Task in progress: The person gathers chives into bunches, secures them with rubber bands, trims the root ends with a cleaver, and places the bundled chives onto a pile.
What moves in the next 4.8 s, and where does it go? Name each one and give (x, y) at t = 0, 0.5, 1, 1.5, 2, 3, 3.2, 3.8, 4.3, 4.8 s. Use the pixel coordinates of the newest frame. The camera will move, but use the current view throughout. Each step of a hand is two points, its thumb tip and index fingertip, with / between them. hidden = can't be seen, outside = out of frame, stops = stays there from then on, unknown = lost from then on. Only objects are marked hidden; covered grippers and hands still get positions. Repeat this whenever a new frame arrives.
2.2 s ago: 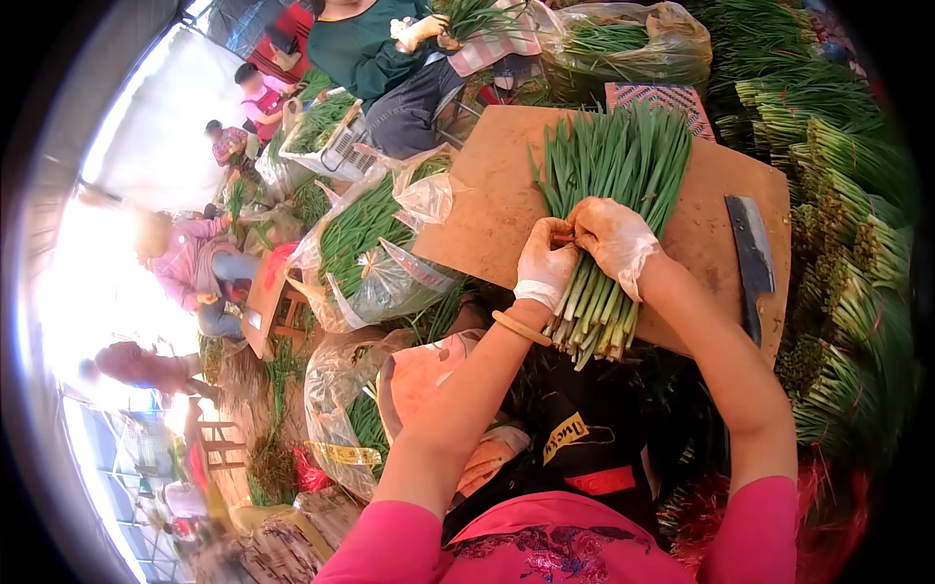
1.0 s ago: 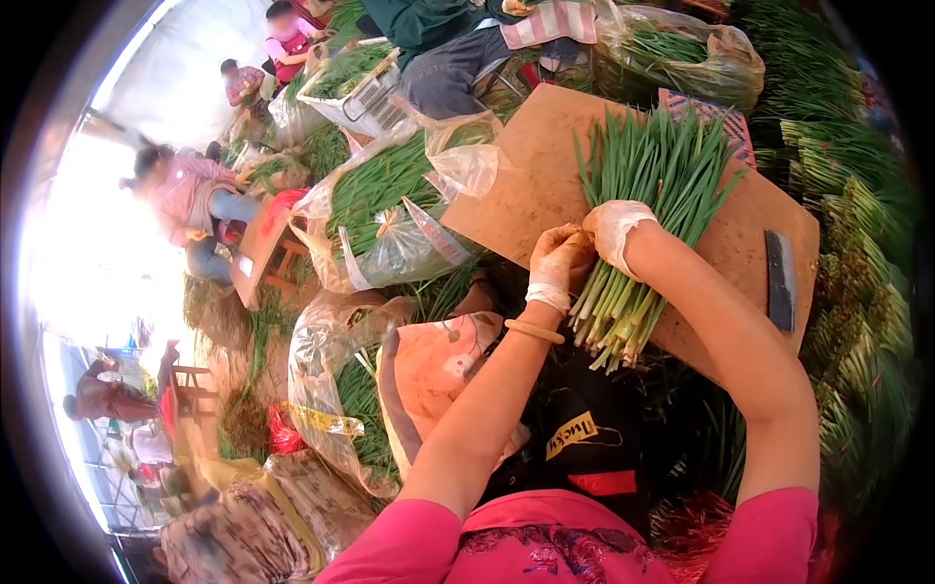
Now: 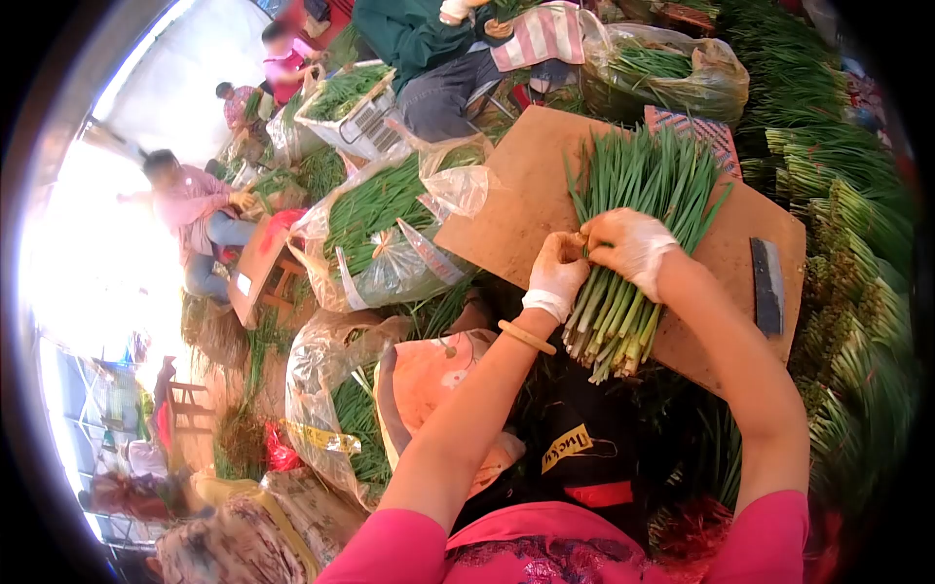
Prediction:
red tie band: (584, 245) (633, 267) (630, 264) (625, 262) (630, 267) (631, 266) (632, 264) (634, 264) (633, 262) (622, 254)
right hand: (598, 253)/(598, 244) (681, 208)/(686, 212) (705, 268)/(705, 272) (766, 202)/(761, 215) (733, 201)/(707, 169) (695, 166)/(698, 176) (717, 142)/(711, 150) (718, 240)/(719, 222) (720, 341)/(716, 322) (731, 278)/(723, 285)

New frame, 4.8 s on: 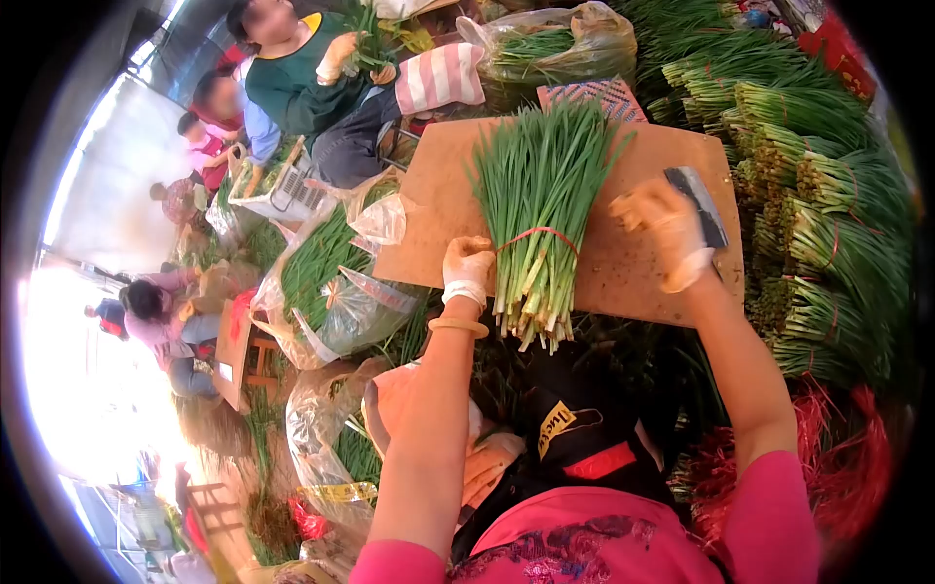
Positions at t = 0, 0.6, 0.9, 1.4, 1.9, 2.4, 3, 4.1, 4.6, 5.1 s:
single long chive stalk: hidden hidden hidden hidden hidden hidden hidden (683, 149) (604, 128) (295, 387)
left hand: (490, 253)/(482, 242) (473, 258)/(463, 247) (475, 260)/(466, 252) (480, 260)/(474, 251) (504, 242)/(496, 232) (435, 210)/(438, 203) (475, 257)/(471, 219) (568, 334)/(581, 259) (571, 341)/(576, 264) (564, 329)/(567, 255)
right hand: (629, 208)/(626, 217) (547, 480)/(558, 471) (555, 350)/(555, 325) (567, 339)/(558, 346) (577, 243)/(560, 259) (560, 290)/(561, 293) (570, 288)/(564, 291) (753, 81)/(731, 71) unknown

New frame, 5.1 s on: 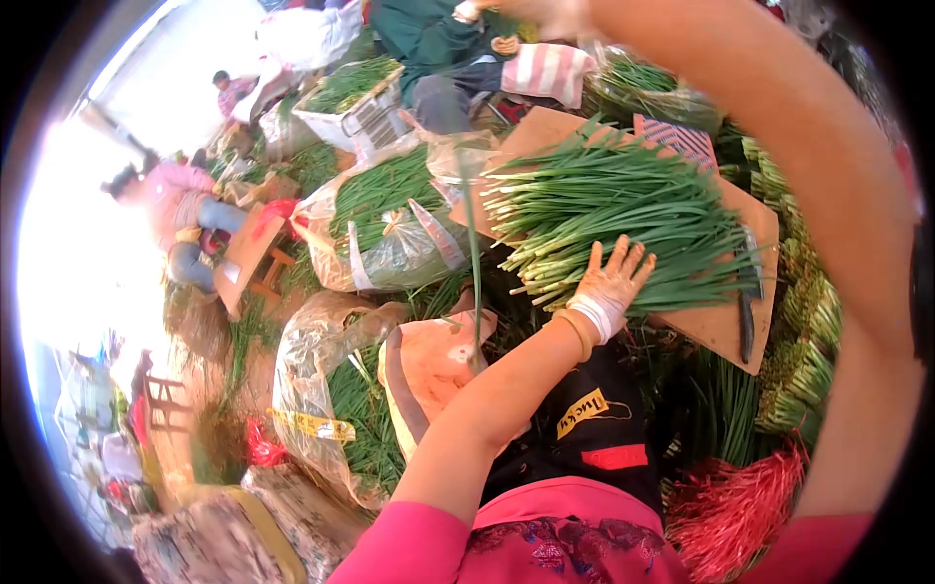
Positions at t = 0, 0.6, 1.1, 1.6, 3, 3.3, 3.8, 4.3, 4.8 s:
large bunch of green chives: (617, 216) (611, 215) (615, 234) (614, 238) (613, 248) (621, 234) (614, 234) (627, 235) (630, 233)
red tie band: hidden hidden hidden hidden hidden (514, 210) (514, 210) (541, 218) (534, 203)
single long chive stalk: (473, 248) hidden hidden hidden (449, 299) (449, 299) (449, 299) hidden hidden
left hand: (626, 318)/(652, 255) (624, 316)/(643, 252) (515, 150)/(518, 147) (526, 171)/(528, 168) (516, 274)/(542, 269) (552, 285)/(560, 278) (495, 259)/(497, 248) (533, 219)/(542, 212) (527, 209)/(527, 206)
right hand: outside (611, 329)/(619, 312) (626, 316)/(617, 325) (629, 318)/(628, 324) (496, 214)/(517, 217) (525, 221)/(545, 225) (529, 240)/(516, 229) (535, 249)/(539, 250) (542, 220)/(544, 217)

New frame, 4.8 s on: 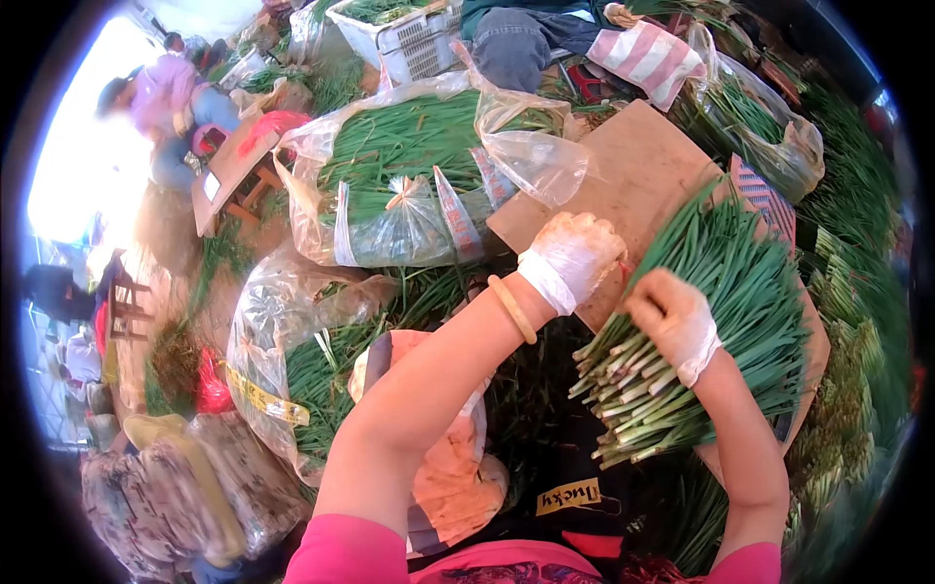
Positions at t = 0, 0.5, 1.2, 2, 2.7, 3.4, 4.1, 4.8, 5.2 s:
red tie band: (624, 266) (631, 274) (643, 274) (647, 274) (648, 272) (667, 388) (669, 473) (677, 458) (693, 455)
left hand: (609, 265)/(609, 258) (607, 273)/(604, 234) (633, 276)/(633, 240) (635, 278)/(643, 225) (638, 278)/(638, 218) (642, 274)/(645, 235) (640, 249)/(663, 239) (650, 264)/(670, 249) (662, 276)/(678, 257)
right hand: (631, 304)/(633, 298) (639, 283)/(642, 281) (638, 281)/(639, 276) (645, 282)/(648, 279) (649, 279)/(653, 279) (802, 438)/(770, 422) (678, 465)/(668, 455) (673, 463)/(666, 459) (697, 449)/(700, 447)

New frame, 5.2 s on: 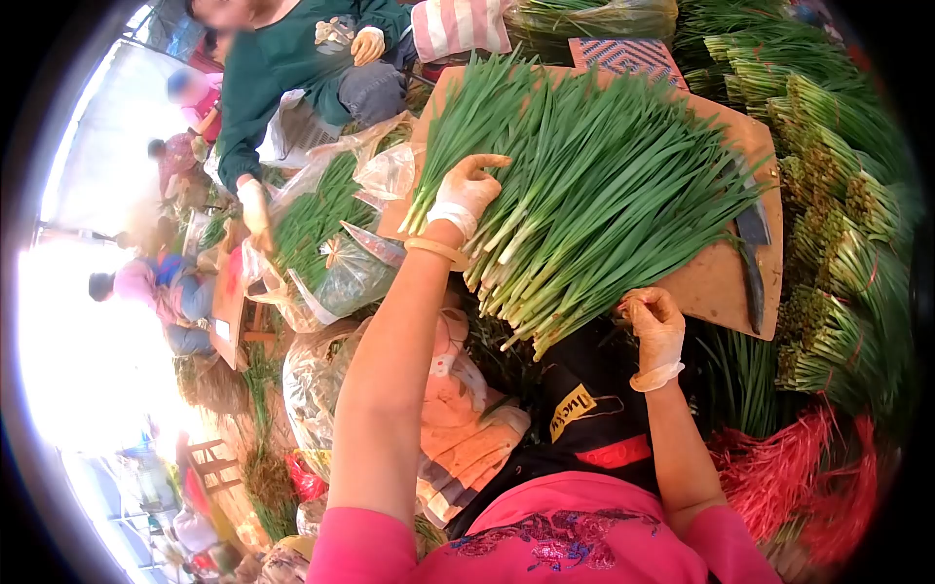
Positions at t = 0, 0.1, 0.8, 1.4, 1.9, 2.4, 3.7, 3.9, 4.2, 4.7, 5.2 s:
large bunch of green chives: (592, 201) (593, 198) (597, 188) (597, 187) (596, 189) (600, 191) (628, 199) (627, 197) (637, 194) (645, 209) (645, 200)
red tie band: (619, 308) (620, 293) hidden hidden hidden hidden (612, 259) (613, 270) (613, 272) (603, 252) (613, 257)
left hand: (493, 186)/(502, 162) (497, 187)/(504, 165) (522, 209)/(511, 180) (505, 218)/(499, 194) (515, 227)/(507, 201) (522, 226)/(509, 192) (577, 224)/(579, 205) (578, 227)/(582, 209) (574, 236)/(575, 217) (580, 207)/(578, 187) (595, 199)/(589, 176)
right hand: (631, 301)/(633, 298) (631, 289)/(637, 285) (522, 213)/(522, 199) (569, 232)/(554, 219) (547, 234)/(540, 224) (532, 219)/(538, 216) (625, 288)/(619, 296) (623, 321)/(622, 312) (562, 153)/(565, 158) (607, 183)/(605, 180) (590, 178)/(591, 174)

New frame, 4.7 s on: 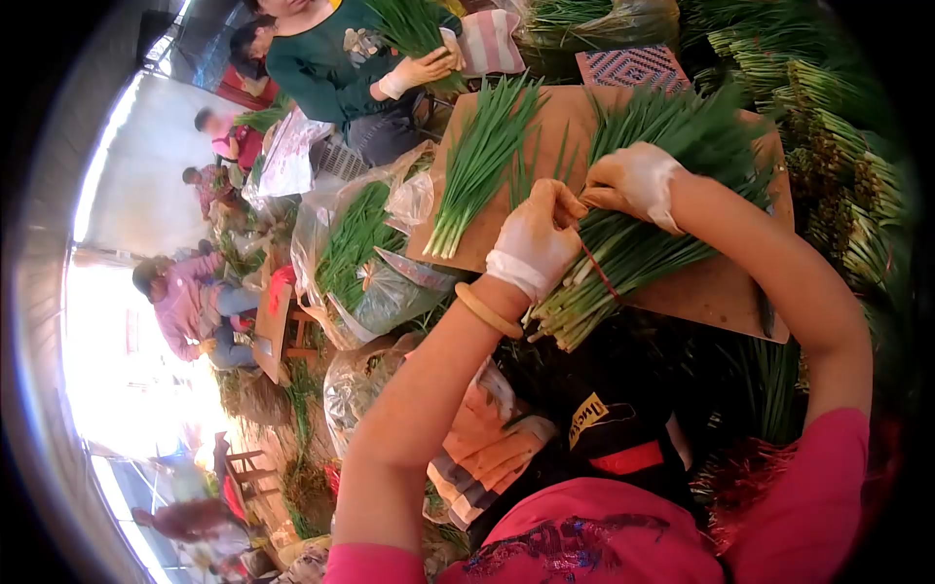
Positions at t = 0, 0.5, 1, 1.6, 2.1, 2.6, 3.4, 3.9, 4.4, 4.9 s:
large bunch of green chives: (650, 219) (660, 213) (658, 213) (648, 213) (641, 215) (640, 213) (601, 228) (578, 197) (664, 245) (675, 242)
red tie band: (596, 266) (609, 269) (604, 264) (609, 277) (601, 265) (600, 267) (554, 247) (590, 233) (647, 296) (676, 313)
left hand: (572, 225)/(569, 207) (588, 216)/(581, 195) (577, 224)/(579, 209) (565, 221)/(559, 202) (579, 268)/(564, 260) (583, 270)/(556, 266) (525, 312)/(515, 307) (608, 318)/(551, 231) (583, 286)/(577, 257) (632, 307)/(629, 293)
right hand: (600, 200)/(601, 197) (587, 195)/(589, 191) (570, 169)/(548, 150) (573, 228)/(578, 235) (573, 221)/(581, 228) (573, 226)/(582, 233) (562, 231)/(575, 237) (623, 212)/(617, 218) (714, 323)/(713, 318) (702, 340)/(685, 322)

